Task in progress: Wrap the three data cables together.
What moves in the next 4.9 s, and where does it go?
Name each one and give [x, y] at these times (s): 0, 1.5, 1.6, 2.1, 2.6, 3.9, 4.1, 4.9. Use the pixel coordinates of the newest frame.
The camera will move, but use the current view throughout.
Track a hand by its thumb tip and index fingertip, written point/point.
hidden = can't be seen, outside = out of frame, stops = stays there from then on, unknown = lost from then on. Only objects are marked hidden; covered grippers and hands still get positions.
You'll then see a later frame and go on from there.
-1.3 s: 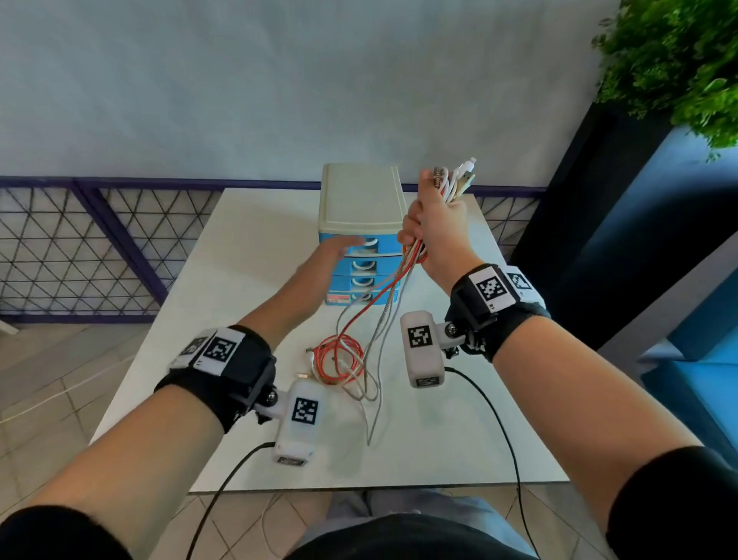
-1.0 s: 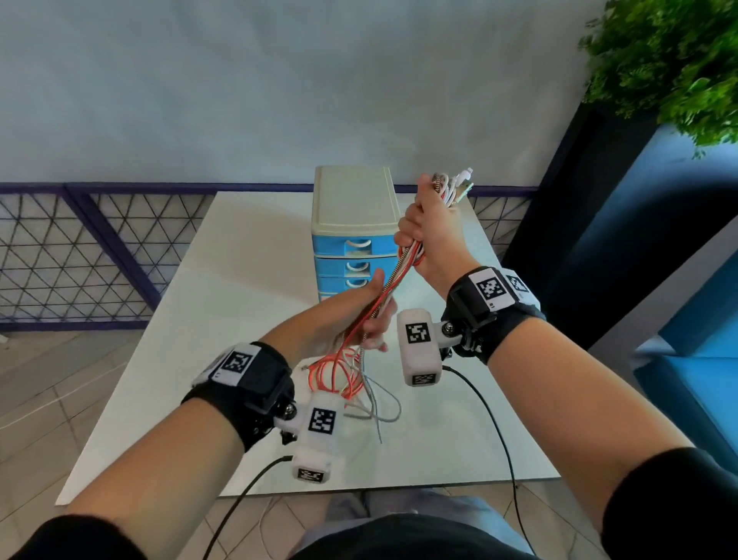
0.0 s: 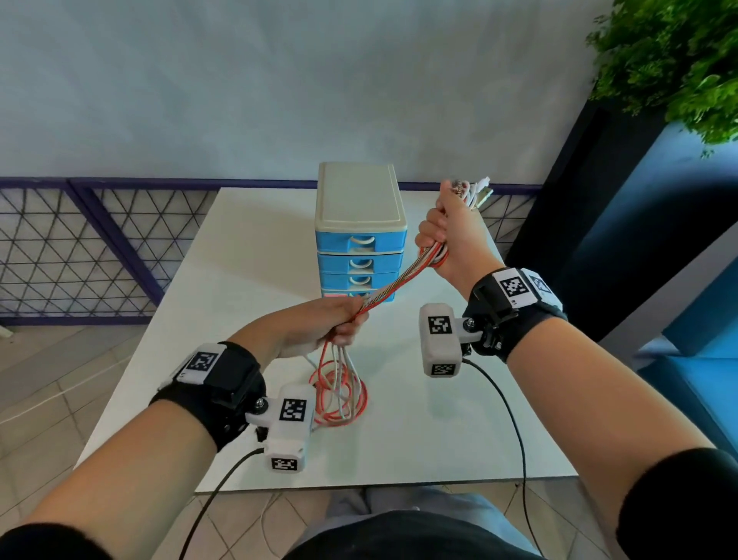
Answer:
bunch of red and white data cables: [413, 271] [400, 297] [402, 296] [416, 275] [403, 267] [398, 272] [408, 267] [390, 287]
left hand: [367, 294]/[360, 320] [367, 273]/[346, 302] [356, 264]/[344, 299] [347, 281]/[342, 312] [366, 261]/[366, 287] [370, 300]/[377, 338] [360, 306]/[374, 336] [367, 277]/[357, 249]
right hand: [443, 184]/[445, 209] [361, 272]/[365, 285] [365, 270]/[369, 283] [387, 259]/[388, 268] [379, 225]/[379, 249] [393, 217]/[399, 228] [400, 207]/[409, 218] [353, 264]/[348, 276]

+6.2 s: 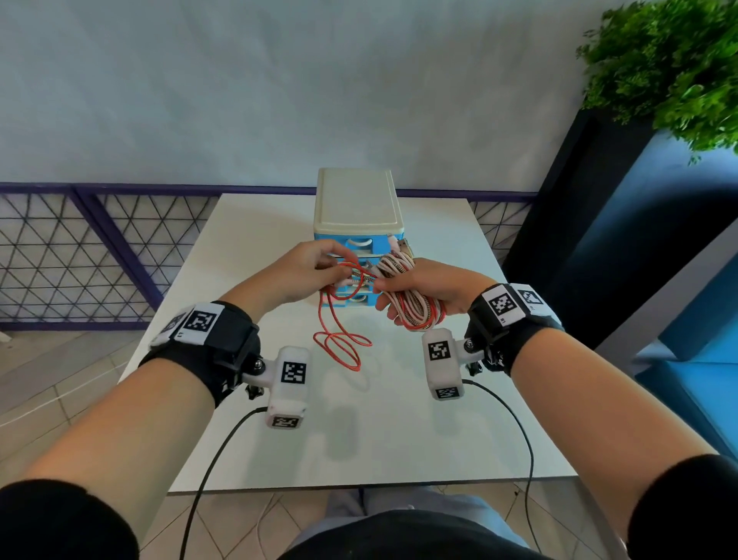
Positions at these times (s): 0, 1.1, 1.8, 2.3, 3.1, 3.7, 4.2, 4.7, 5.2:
bunch of red and white data cables: [406, 294] [436, 292] [430, 268] [401, 264] [422, 250] [401, 276] [419, 269] [402, 277] [428, 242]
left hand: [352, 269]/[357, 263] [259, 240]/[270, 247] [337, 250]/[351, 260] [407, 264]/[407, 278] [358, 281]/[358, 288] [375, 258]/[379, 265] [351, 247]/[355, 262] [401, 262]/[403, 272] [379, 317]/[364, 340]
right hand: [373, 285]/[375, 292] [405, 285]/[407, 287] [408, 245]/[409, 248] [404, 206]/[371, 258] [403, 228]/[402, 233] [374, 259]/[361, 265] [392, 245]/[399, 259] [379, 226]/[358, 262] [415, 221]/[415, 231]

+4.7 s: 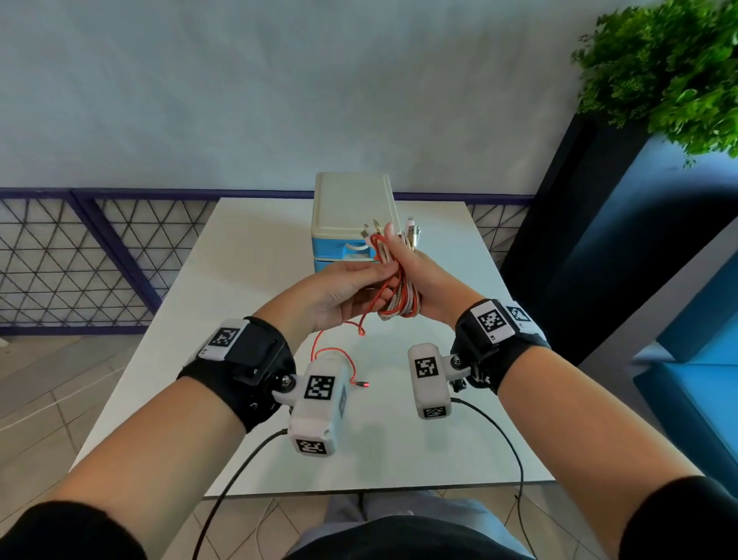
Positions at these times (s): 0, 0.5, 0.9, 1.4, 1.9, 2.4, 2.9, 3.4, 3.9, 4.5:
bunch of red and white data cables: [399, 282] [424, 247] [400, 273] [424, 276] [409, 279] [433, 253] [398, 282] [416, 272] [410, 261] [401, 267]
left hand: [398, 266]/[399, 276] [376, 321]/[361, 344] [377, 264]/[367, 275] [342, 257]/[345, 275] [403, 267]/[407, 282] [358, 312]/[347, 332] [370, 255]/[361, 280] [359, 261]/[363, 268] [379, 271]/[377, 284] [373, 256]/[372, 255]
right hand: [376, 231]/[355, 267] [412, 226]/[412, 236] [374, 266]/[374, 268] [397, 253]/[405, 265] [372, 238]/[361, 272] [415, 235]/[415, 241] [371, 270]/[363, 275] [388, 240]/[394, 257] [397, 251]/[400, 253] [377, 253]/[371, 259]

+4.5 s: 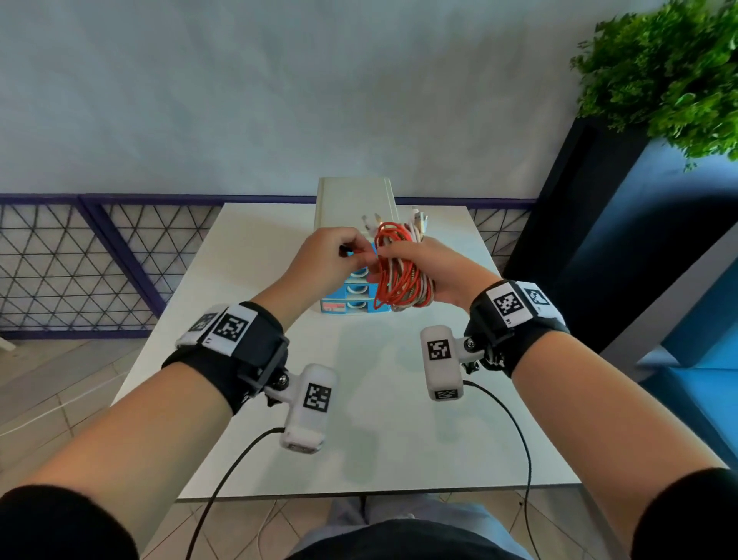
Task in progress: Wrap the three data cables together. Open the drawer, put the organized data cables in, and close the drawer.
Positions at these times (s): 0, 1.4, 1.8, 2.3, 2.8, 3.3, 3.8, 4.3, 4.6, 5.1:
bunch of red and white data cables: [401, 269] [356, 290] [363, 304] [353, 268] [353, 277] [379, 230] [359, 249] [350, 256] stops
blue plastic drawer: [360, 256] [360, 256] [360, 256] [357, 235] [358, 242] [359, 274] [351, 280] stops
left hand: [374, 258]/[372, 257] [344, 286]/[347, 266] [345, 317]/[354, 305] [345, 212]/[342, 230] [334, 259]/[343, 231] [337, 285]/[346, 230] [345, 261]/[361, 236] [343, 278]/[344, 260] [344, 278]/[344, 260] [331, 276]/[341, 260]
right hand: [378, 255]/[371, 261] [339, 322]/[361, 250] [371, 308]/[374, 293] [375, 274]/[363, 241] [378, 293]/[372, 282] [405, 248]/[407, 236] [386, 257]/[390, 260] [369, 266]/[374, 268] [328, 268]/[360, 259] [359, 281]/[358, 278]

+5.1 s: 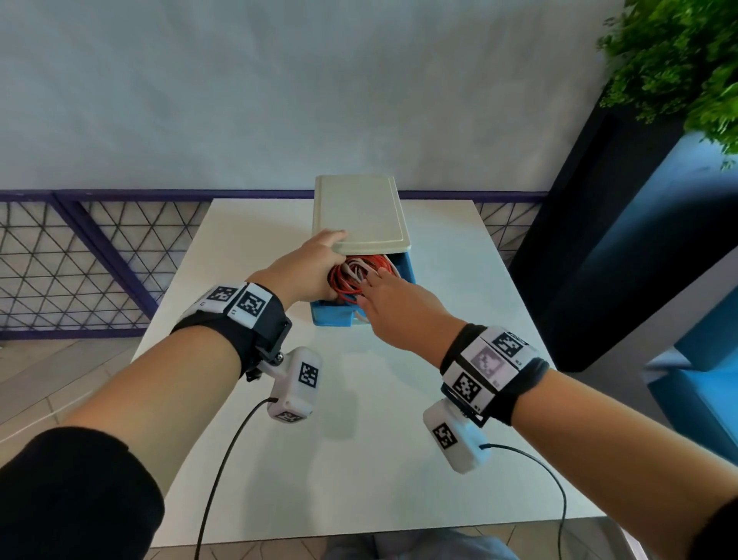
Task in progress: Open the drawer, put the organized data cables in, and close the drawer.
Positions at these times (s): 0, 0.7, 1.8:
blue plastic drawer: [353, 307] [353, 307] [359, 277]
left hand: [332, 293]/[343, 274] [333, 284]/[331, 278] [352, 280]/[349, 250]
right hand: [364, 303]/[363, 297] [368, 295]/[365, 292] [365, 253]/[356, 247]

